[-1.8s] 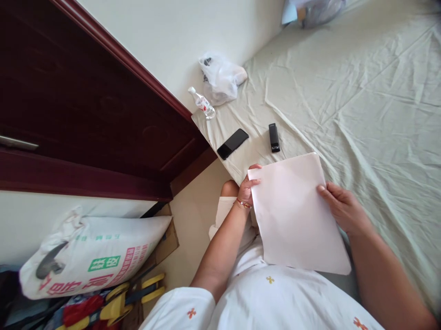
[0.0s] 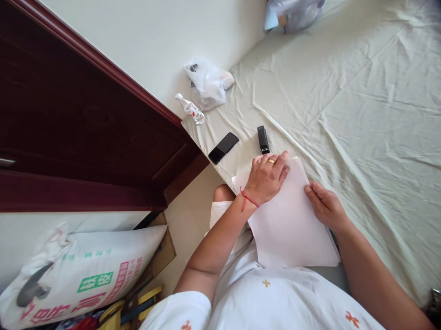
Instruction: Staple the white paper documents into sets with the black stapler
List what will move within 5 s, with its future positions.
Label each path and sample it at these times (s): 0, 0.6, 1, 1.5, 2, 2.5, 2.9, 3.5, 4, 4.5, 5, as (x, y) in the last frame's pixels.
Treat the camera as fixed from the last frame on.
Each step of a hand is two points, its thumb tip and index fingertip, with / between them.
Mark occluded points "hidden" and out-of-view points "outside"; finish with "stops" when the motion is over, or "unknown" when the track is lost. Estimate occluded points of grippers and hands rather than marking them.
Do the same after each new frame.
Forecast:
stack of white paper: (289, 215) (289, 216) (289, 216) (289, 199) (284, 189) (283, 187) (281, 187) (283, 191) (279, 189) (282, 184) (282, 188)
left hand: (289, 168)/(289, 152) (289, 167)/(285, 159) (285, 165)/(283, 167) (260, 175)/(240, 162) (254, 186)/(257, 189) (252, 184)/(257, 188) (248, 184)/(254, 189) (254, 188)/(248, 195) (250, 186)/(245, 195) (252, 185)/(250, 181) (255, 188)/(256, 187)
right hand: (304, 187)/(312, 200) (304, 188)/(312, 200) (303, 188)/(311, 200) (313, 184)/(311, 194) (314, 181)/(313, 188) (309, 183)/(310, 188) (304, 185)/(311, 191) (304, 185)/(311, 192) (303, 187)/(306, 193) (306, 186)/(307, 190) (307, 185)/(308, 187)

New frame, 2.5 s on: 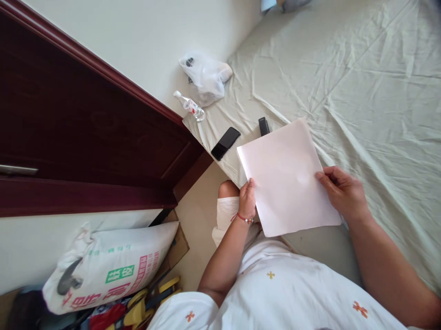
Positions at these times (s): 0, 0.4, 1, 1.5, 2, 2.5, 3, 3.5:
stack of white paper: (287, 180) (286, 180) (287, 184) (284, 182) (286, 177) (286, 180) (274, 176) (284, 167)
left hand: (254, 179)/(261, 182) (251, 178)/(258, 183) (257, 182)/(252, 189) (253, 180)/(249, 190) (255, 179)/(253, 175) (258, 182)/(259, 181) (249, 179)/(251, 181) (262, 179)/(255, 187)
right hand: (314, 174)/(316, 179) (310, 176)/(318, 182) (309, 176)/(317, 183) (308, 178)/(312, 184) (311, 177)/(313, 181) (312, 176)/(314, 178) (310, 178)/(314, 178) (326, 171)/(326, 172)

